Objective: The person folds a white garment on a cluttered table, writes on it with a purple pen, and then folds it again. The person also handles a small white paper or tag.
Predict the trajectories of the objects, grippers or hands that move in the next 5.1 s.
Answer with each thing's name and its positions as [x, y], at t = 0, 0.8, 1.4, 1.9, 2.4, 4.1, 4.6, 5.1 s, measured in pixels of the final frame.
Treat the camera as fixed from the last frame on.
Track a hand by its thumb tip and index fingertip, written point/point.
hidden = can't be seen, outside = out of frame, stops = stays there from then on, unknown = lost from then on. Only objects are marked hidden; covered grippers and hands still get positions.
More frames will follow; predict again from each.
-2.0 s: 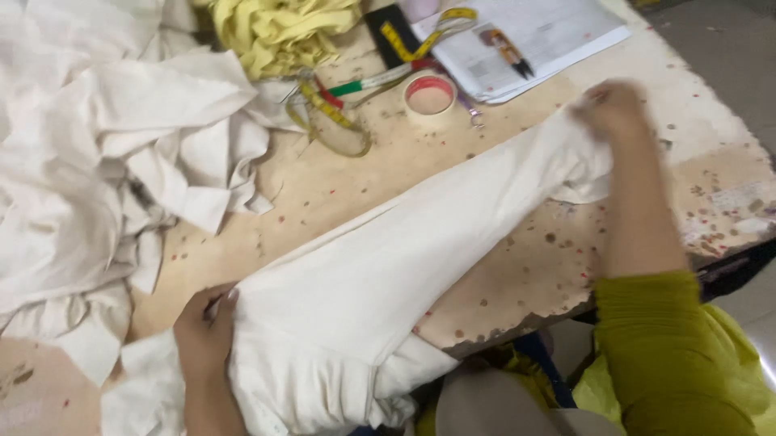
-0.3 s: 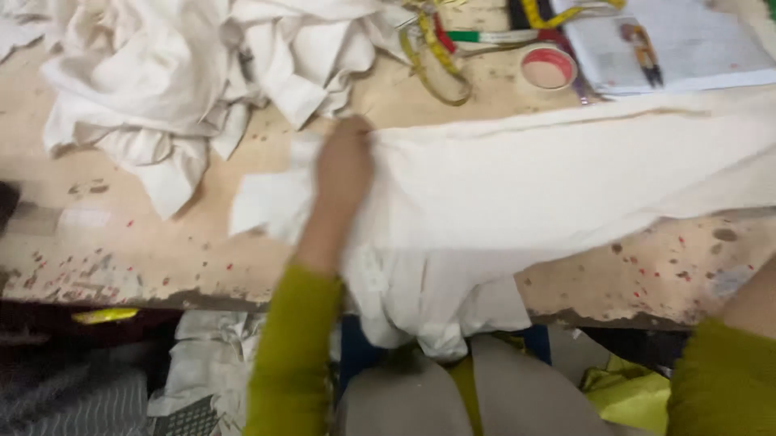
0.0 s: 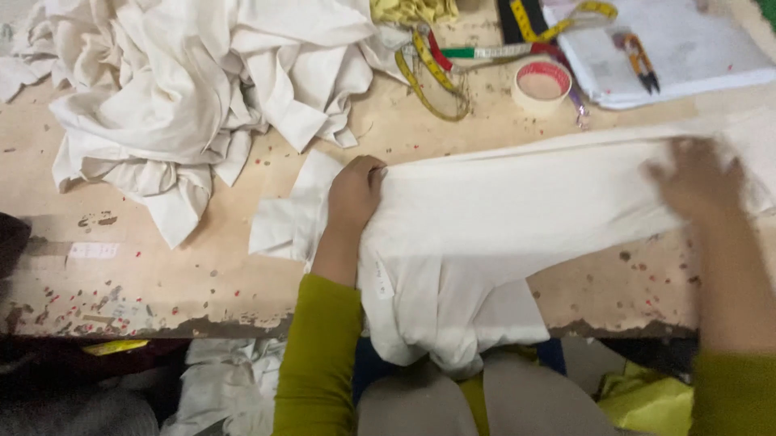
white long-sleeved shirt: [443, 242] [444, 234] [440, 236] [441, 241] [406, 253] [422, 247] [365, 266] [413, 248]
left hand: [383, 169]/[384, 166] [391, 171]/[393, 165] [389, 169]/[390, 164] [387, 158]/[389, 153] [358, 171]/[360, 169] [380, 169]/[379, 153] [377, 167]/[374, 150] [436, 163]/[434, 155]
right hand: [643, 168]/[665, 138] [440, 293]/[427, 231] [410, 329]/[378, 272] [532, 314]/[521, 280] [449, 233]/[427, 212] [593, 203]/[588, 209] [406, 240]/[397, 222] [289, 339]/[278, 302]

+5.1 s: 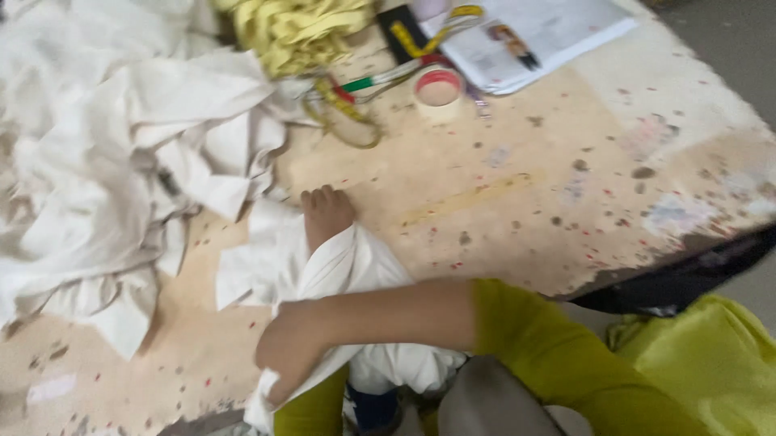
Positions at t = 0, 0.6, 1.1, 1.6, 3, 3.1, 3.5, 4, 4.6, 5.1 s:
white long-sleeved shirt: [358, 269] [388, 268] [395, 252] [383, 260] [396, 245] [391, 252] [385, 248] [399, 242] [407, 233] [386, 245]
left hand: [358, 183]/[355, 177] [314, 219]/[316, 209] [306, 218]/[312, 206] [305, 218]/[312, 206] [307, 214]/[312, 204] [308, 213]/[311, 203] [308, 210]/[311, 201] [310, 212]/[313, 203] [307, 214]/[311, 202] [303, 211]/[307, 201]
right hand: [254, 400]/[238, 367] [617, 136]/[684, 103] [633, 89]/[682, 59] outside/[761, 104] [733, 17]/[760, 7] [662, 36]/[679, 23] [738, 41]/[741, 57] [688, 171]/[717, 179] outside [610, 73]/[624, 75]

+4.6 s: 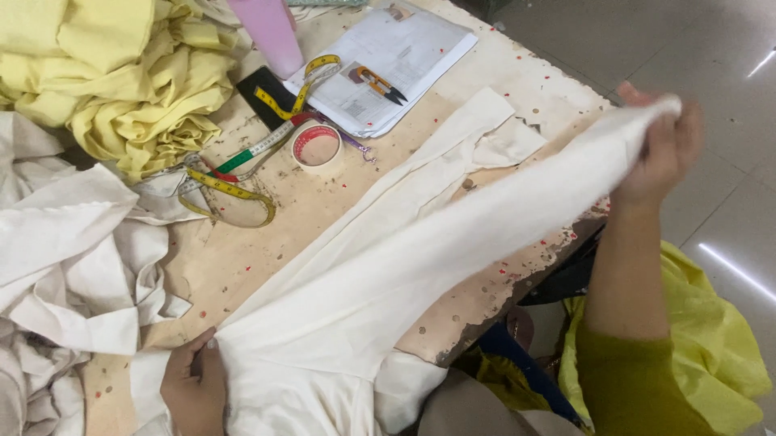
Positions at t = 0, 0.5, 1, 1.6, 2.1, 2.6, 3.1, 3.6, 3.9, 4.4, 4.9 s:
white long-sleeved shirt: [309, 351] [308, 344] [304, 345] [260, 393] [290, 372] [285, 406] [295, 398] [313, 376] [269, 435] [308, 405] [284, 410]
left hand: [207, 347]/[208, 331] [203, 344]/[205, 329] [200, 345]/[201, 329] [328, 360]/[321, 331] [299, 387]/[270, 359] outside/[324, 407] outside/[330, 402] [334, 413]/[337, 393] [336, 419]/[336, 393] outside/[300, 424] [327, 426]/[327, 413]
right hand: [653, 114]/[648, 114] [471, 101]/[485, 99] [511, 77]/[520, 70] [333, 379]/[292, 359] unknown

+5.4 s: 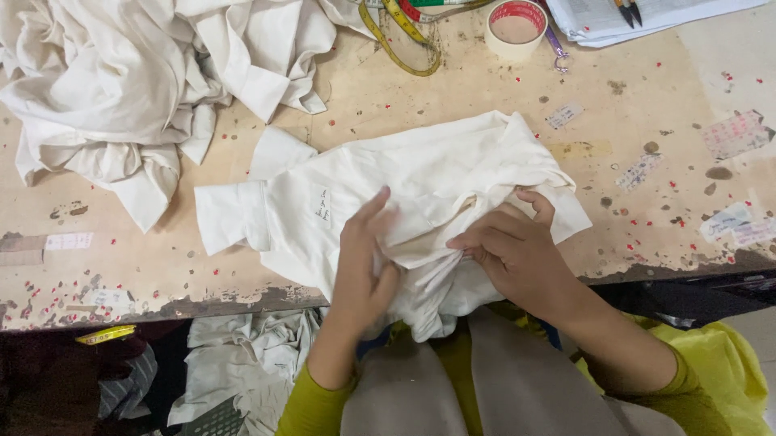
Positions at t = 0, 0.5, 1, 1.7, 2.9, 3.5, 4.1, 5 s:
white long-sleeved shirt: [406, 212] [406, 208] [408, 215] [410, 226] [422, 220] [426, 214] [418, 212] [422, 190]
orange and black thread snips: [627, 11] [627, 11] [627, 11] [627, 11] [627, 11] [627, 11] [627, 11] [620, 33]
left hand: [384, 258]/[401, 212] [418, 268]/[443, 248] [368, 241]/[380, 236] [401, 222]/[387, 186] [413, 253]/[415, 282] [426, 270]/[420, 290] [400, 218]/[363, 163] [408, 194]/[408, 188]
right hand: [460, 247]/[453, 244] [468, 247]/[455, 239] [547, 219]/[556, 160] [488, 219]/[486, 203] [509, 261]/[505, 193] [519, 259]/[525, 287] [542, 89]/[532, 72] [631, 55]/[629, 35]

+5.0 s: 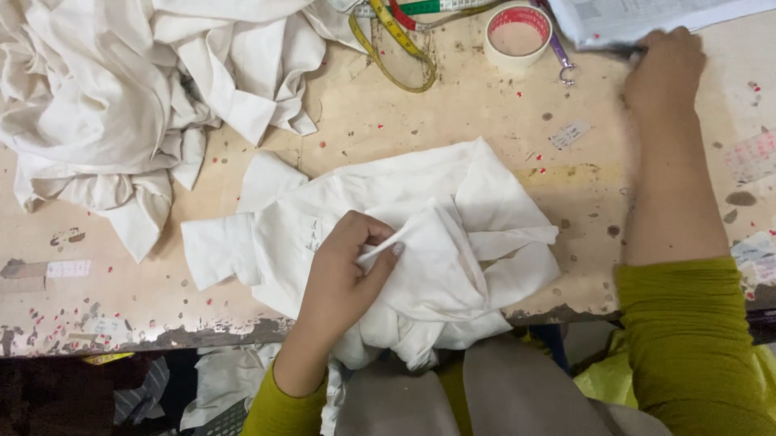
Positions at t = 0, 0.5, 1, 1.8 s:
white long-sleeved shirt: [406, 242] [406, 252] [409, 253] [398, 264]
orange and black thread snips: [628, 51] [598, 94] [517, 208] [520, 258]
left hand: [392, 248]/[391, 241] [388, 231]/[375, 221] [402, 232]/[384, 214] [364, 244]/[375, 194]
right hand: [642, 67]/[641, 46] [447, 221]/[452, 212] [465, 206]/[475, 195] [517, 247]/[513, 265]

